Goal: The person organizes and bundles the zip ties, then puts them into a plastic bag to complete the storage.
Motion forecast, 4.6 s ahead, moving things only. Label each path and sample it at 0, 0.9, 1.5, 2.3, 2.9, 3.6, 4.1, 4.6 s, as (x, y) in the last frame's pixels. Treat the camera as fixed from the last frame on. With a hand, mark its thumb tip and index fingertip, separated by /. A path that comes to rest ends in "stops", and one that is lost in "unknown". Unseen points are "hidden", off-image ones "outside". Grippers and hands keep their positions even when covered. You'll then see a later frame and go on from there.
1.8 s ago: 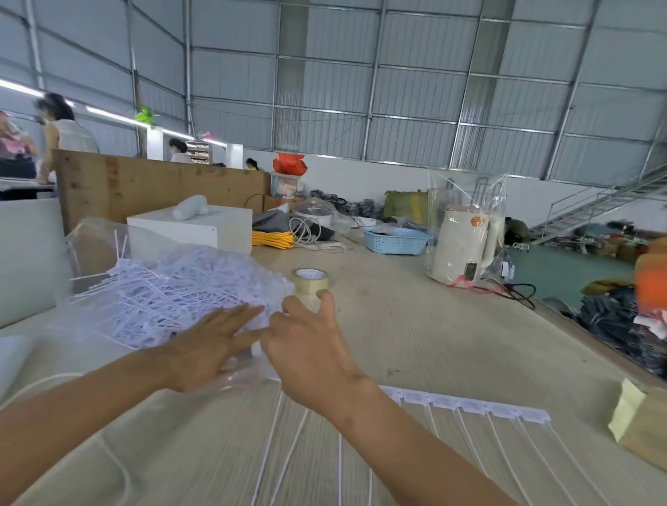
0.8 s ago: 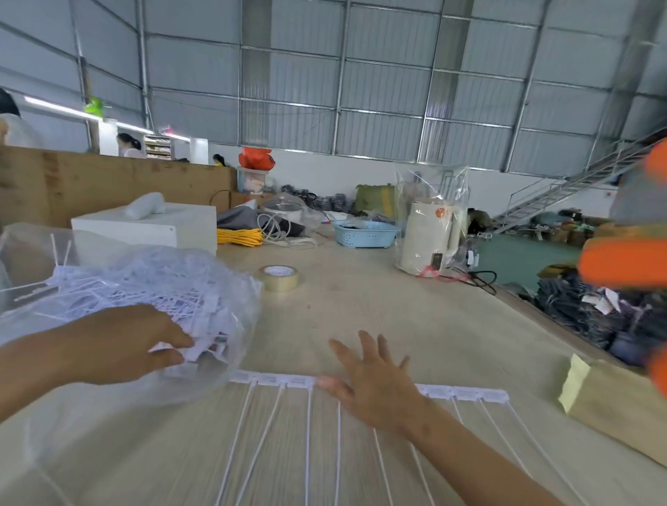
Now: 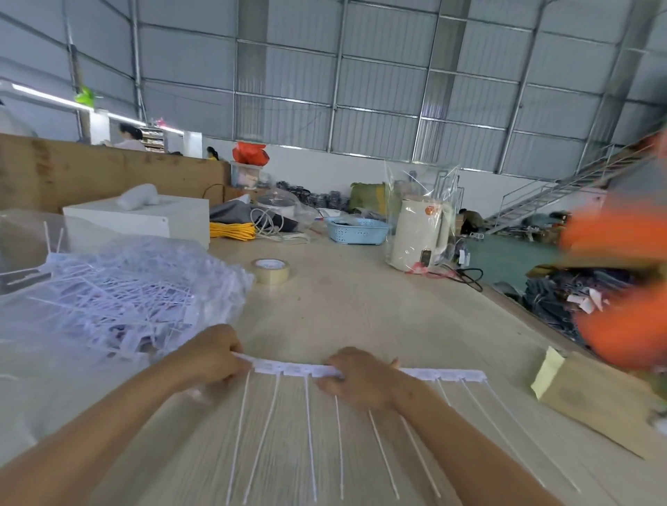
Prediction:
strip of joined white zip ties: (360, 372) (376, 394) (396, 377) (379, 397) (376, 396) (372, 386) (394, 402) (413, 415)
white zip tie: (240, 428) (217, 422) (221, 356) (221, 400) (170, 279) hidden hidden hidden
white zip tie: (265, 430) (244, 434) (244, 426) (285, 398) (278, 411) (261, 414) (234, 432) (211, 426)
white zip tie: (310, 433) (293, 450) (296, 449) (327, 440) (320, 433) (310, 426) (290, 441) (267, 449)
white zip tie: hidden hidden hidden hidden hidden hidden (318, 445) (300, 461)
left hand: (249, 362)/(236, 365) (265, 330)/(255, 348) (272, 329)/(254, 342) (252, 311)/(265, 316) (175, 289)/(182, 278) (183, 290)/(193, 275) (283, 320)/(255, 361) (278, 323)/(267, 355)
right hand: (318, 375)/(331, 388) (258, 350)/(256, 356) (262, 343)/(260, 351) (255, 323)/(256, 334) (257, 331)/(263, 344) (252, 346)/(264, 354) (271, 362)/(260, 324) (273, 352)/(277, 373)

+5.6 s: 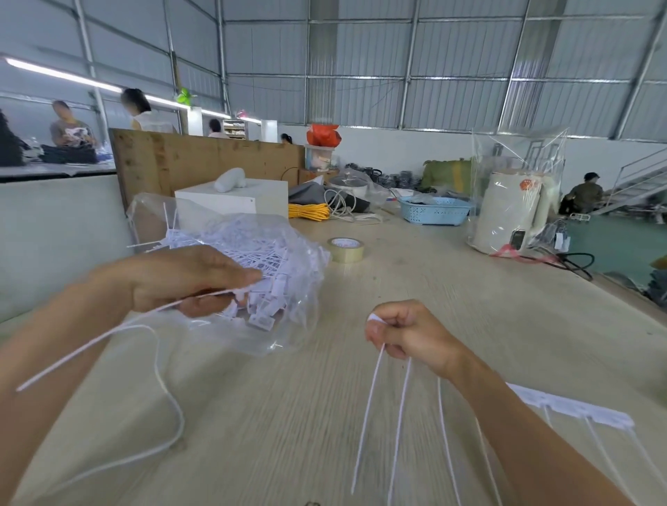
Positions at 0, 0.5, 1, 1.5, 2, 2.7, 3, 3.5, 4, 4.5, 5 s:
strip of joined white zip ties: (516, 393) (501, 389) (497, 389) (494, 388) (466, 377) (465, 374) (483, 369) (496, 391) (501, 392) (461, 379) (439, 379)
white zip tie: (367, 415) (359, 411) (354, 411) (349, 419) (335, 414) (296, 404) (266, 362) hidden hidden hidden hidden
white zip tie: (400, 428) (392, 420) (384, 425) (381, 428) (368, 425) (350, 418) (358, 410) (346, 417) (346, 417) (345, 423) (315, 389)
white zip tie: (444, 438) (436, 434) (428, 433) (423, 432) (414, 433) (397, 434) (408, 427) (397, 432) (392, 427) (390, 430) (366, 424)
white zip tie: hidden hidden hidden hidden hidden hidden hidden hidden (432, 436) (432, 440) (407, 435)
left hand: (270, 280)/(238, 308) (273, 266)/(287, 236) (328, 290)/(311, 302) (362, 308)/(347, 332) (365, 310)/(357, 344) (362, 300)/(352, 330) (367, 321)/(344, 338) (258, 276)/(265, 275) (277, 286)/(276, 285) (371, 312)/(365, 356) (364, 309)/(355, 342)
right hand: (366, 326)/(375, 343) (351, 330)/(359, 350) (352, 321)/(349, 331) (341, 336)/(345, 318) (355, 334)/(358, 349) (356, 326)/(363, 348) (360, 336)/(361, 350) (351, 328)/(357, 347) (351, 324)/(353, 342) (352, 343)/(349, 327) (358, 339)/(355, 352)

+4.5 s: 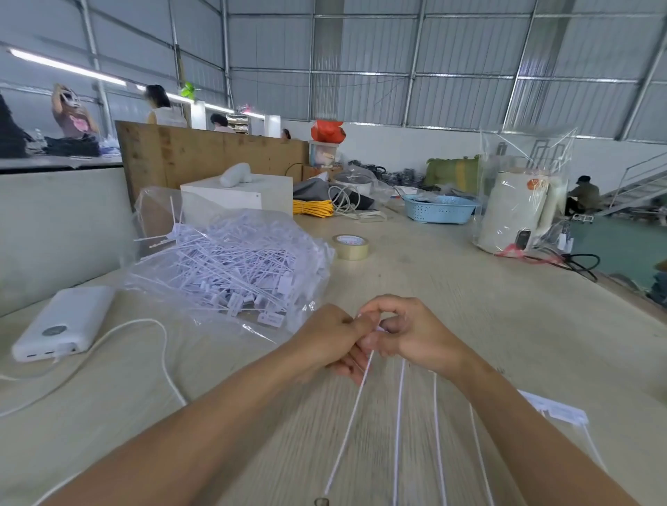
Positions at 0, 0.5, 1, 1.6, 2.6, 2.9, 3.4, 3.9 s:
strip of joined white zip ties: (469, 378) (446, 378) (456, 370) (457, 362) (445, 364) (431, 364) (424, 359) (461, 360)
white zip tie: (351, 419) (322, 385) (322, 392) (219, 324) hidden hidden hidden hidden
white zip tie: (397, 428) (372, 421) (374, 423) (382, 427) (364, 415) (346, 406) (339, 392) (258, 337)
white zip tie: (439, 438) (414, 433) (416, 435) (425, 435) (405, 428) (383, 423) (381, 419) (410, 416)
white zip tie: hidden hidden hidden (469, 443) (444, 437) (424, 435) (417, 433) (447, 432)
white zip tie: hidden hidden hidden hidden hidden (458, 442) (450, 443) (485, 445)
left hand: (379, 310)/(371, 354) (371, 306)/(362, 340) (370, 306)/(365, 340) (352, 320)/(317, 325) (291, 274)/(290, 275) (386, 314)/(373, 356) (374, 301)/(366, 339) (387, 309)/(346, 323)
right hand: (359, 340)/(356, 324) (365, 336)/(362, 349) (371, 336)/(386, 350) (365, 345)/(365, 359) (356, 329)/(351, 334) (378, 333)/(349, 305) (374, 325)/(380, 345) (388, 332)/(400, 352)

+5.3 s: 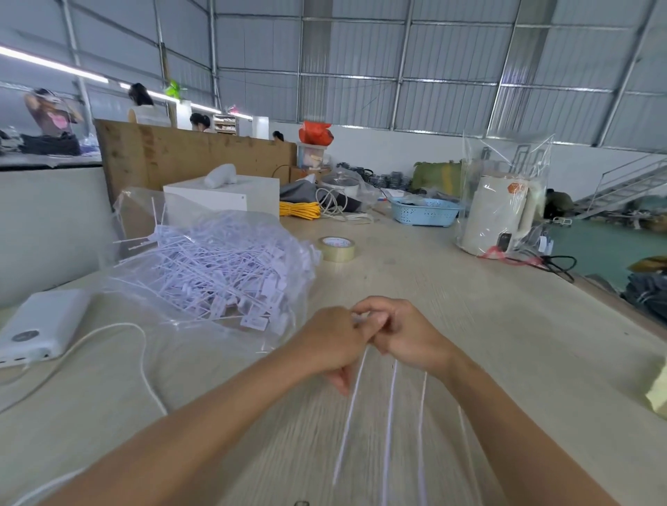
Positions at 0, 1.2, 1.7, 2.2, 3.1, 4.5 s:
strip of joined white zip ties: (417, 363) (415, 367) (419, 363) (424, 375) (420, 367) (407, 358)
white zip tie: (350, 412) (335, 405) (323, 371) (236, 307) hidden hidden
white zip tie: (389, 428) (378, 428) (378, 429) (398, 437) (389, 428) (315, 394)
white zip tie: (421, 438) (411, 438) (411, 437) (430, 446) (421, 436) (381, 429)
left hand: (384, 315)/(363, 361) (369, 315)/(366, 356) (369, 318)/(359, 348) (259, 286)/(245, 308) (274, 285)/(270, 289) (367, 317)/(358, 350)
right hand: (367, 333)/(350, 323) (367, 337)/(375, 358) (366, 337)/(371, 353) (364, 349)/(369, 366) (358, 341)/(368, 358) (367, 336)/(370, 355)

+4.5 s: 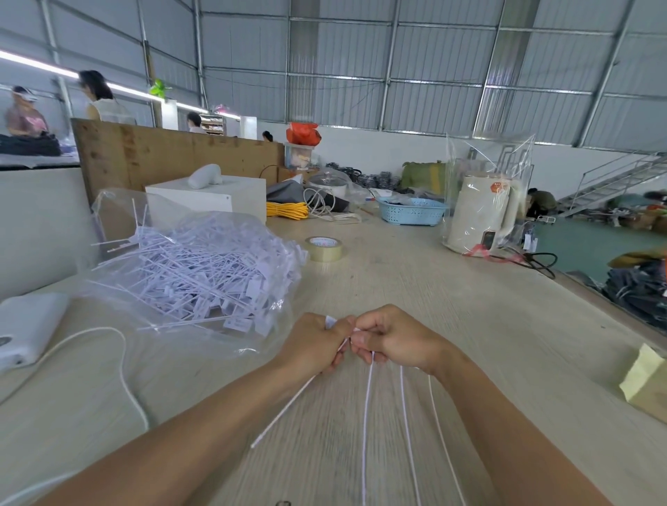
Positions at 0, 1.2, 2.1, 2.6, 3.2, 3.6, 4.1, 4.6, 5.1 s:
strip of joined white zip ties: (391, 355) (398, 359) (377, 354) (362, 337) (379, 351) (392, 355) (386, 354) (376, 350) (364, 342)
white zip tie: (366, 426) (371, 422) (318, 408) (325, 403) (301, 382) (197, 318) hidden hidden hidden
left hand: (351, 315)/(342, 349) (250, 260)/(252, 256) (351, 320)/(346, 350) (343, 308)/(345, 342) (347, 312)/(342, 344) (321, 276)/(282, 312) (250, 261)/(252, 263) (364, 315)/(326, 355) (358, 314)/(357, 347)
right hand: (352, 335)/(354, 353) (352, 336)/(361, 355) (348, 339)/(327, 321) (352, 347)/(356, 350) (349, 328)/(356, 348) (361, 333)/(368, 353) (351, 333)/(358, 351) (349, 329)/(339, 333) (348, 341)/(331, 330)

